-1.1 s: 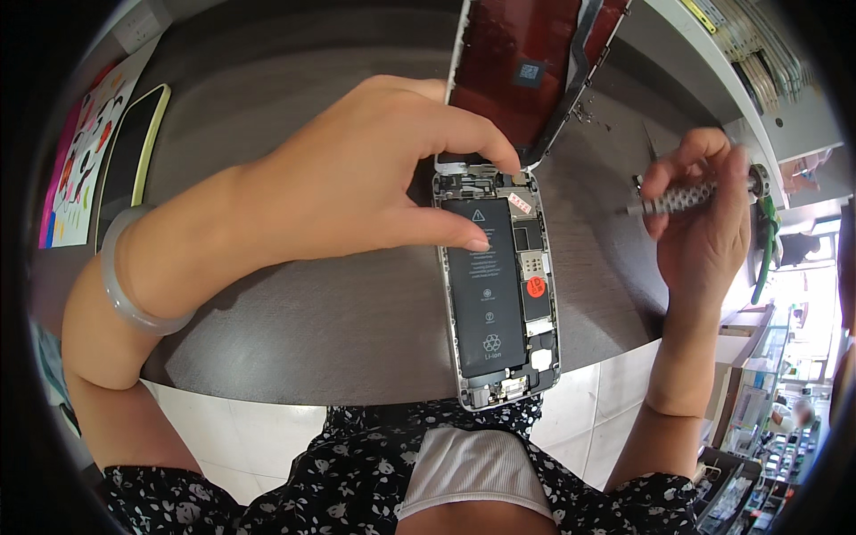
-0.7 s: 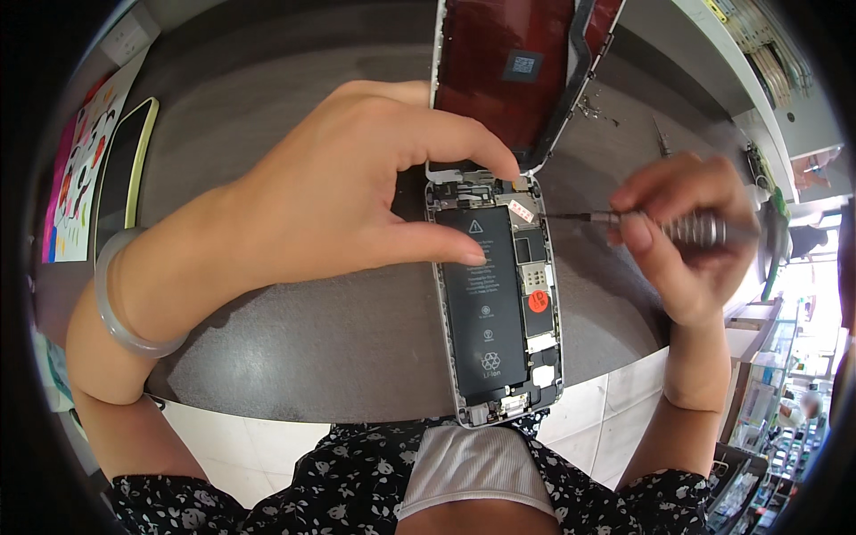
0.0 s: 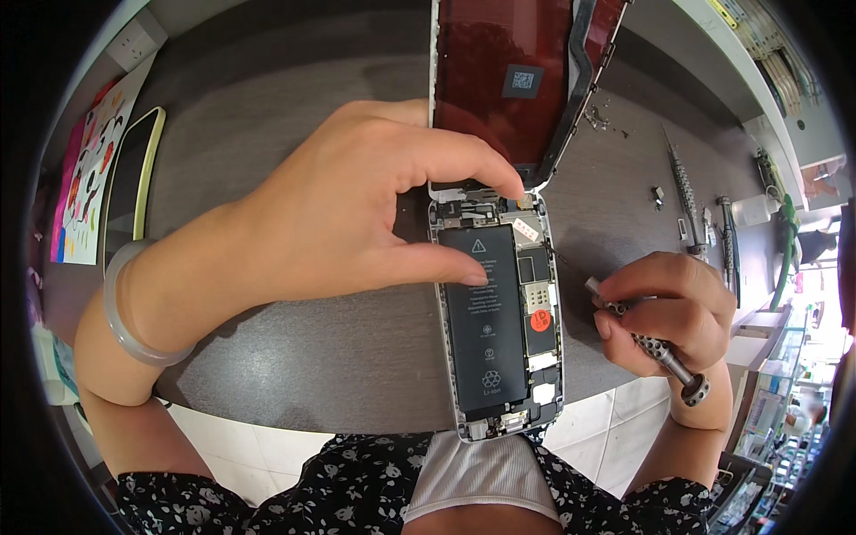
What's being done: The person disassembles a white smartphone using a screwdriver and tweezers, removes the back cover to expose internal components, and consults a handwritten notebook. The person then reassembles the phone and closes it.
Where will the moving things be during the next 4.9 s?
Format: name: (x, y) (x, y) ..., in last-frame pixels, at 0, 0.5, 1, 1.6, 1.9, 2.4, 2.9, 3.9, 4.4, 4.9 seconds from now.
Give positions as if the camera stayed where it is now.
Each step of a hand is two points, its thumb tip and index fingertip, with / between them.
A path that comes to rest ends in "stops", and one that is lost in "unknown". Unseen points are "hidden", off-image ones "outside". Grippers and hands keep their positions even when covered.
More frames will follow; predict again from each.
white smartphone: (499, 313) (507, 311) (517, 302) (522, 286) (538, 282) (541, 292) (553, 268) (518, 207) hidden hidden
silver precision screwdriver: (647, 344) (707, 197) (666, 171) (687, 129) (681, 149) (700, 350) (613, 360) (607, 230) hidden hidden
white handwritten notebook: hidden hidden hidden (86, 213) (86, 213) (86, 213) (135, 153) (104, 404) (563, 514) (584, 437)
left hand: (457, 271)/(506, 193) (472, 268)/(513, 190) (479, 258)/(509, 179) (502, 252)/(531, 175) (518, 247)/(542, 186) (401, 336)/(445, 251) (121, 126)/(115, 102) unknown
right hand: (597, 311)/(634, 315) (723, 194)/(708, 191) (603, 238)/(615, 165) (628, 127)/(637, 119) (705, 135)/(696, 113) (658, 293)/(676, 264) (564, 366)/(592, 320) (643, 235)/(636, 192) (628, 433)/(679, 363) (680, 385)/(716, 313)

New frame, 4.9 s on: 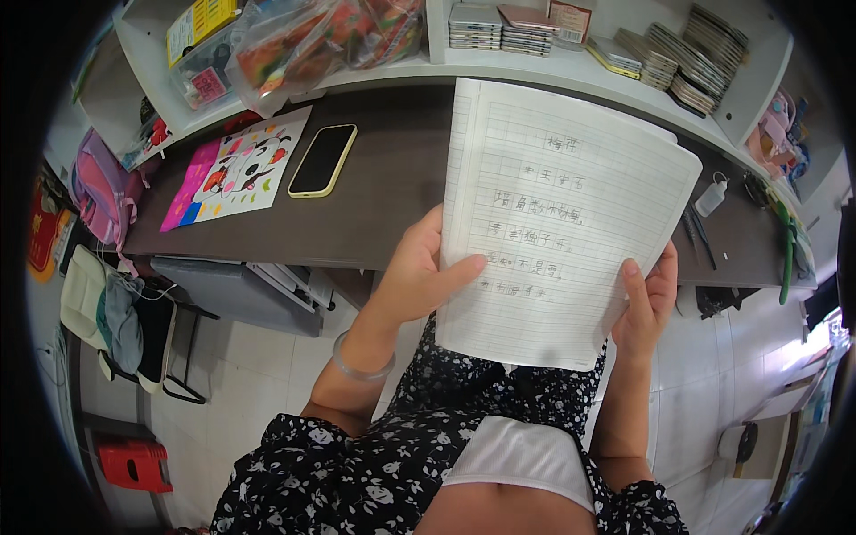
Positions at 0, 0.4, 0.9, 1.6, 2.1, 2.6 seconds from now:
white handwritten notebook: (551, 225) (545, 200) (549, 208) (555, 205) hidden hidden
left hand: (483, 260)/(483, 208) (491, 220)/(473, 167) (551, 257)/(535, 189) (509, 283)/(496, 211) (509, 278)/(494, 202) (517, 281)/(507, 204)
right hand: (632, 261)/(646, 226) (624, 230)/(638, 200) (620, 237)/(635, 207) (623, 239)/(639, 210) unknown

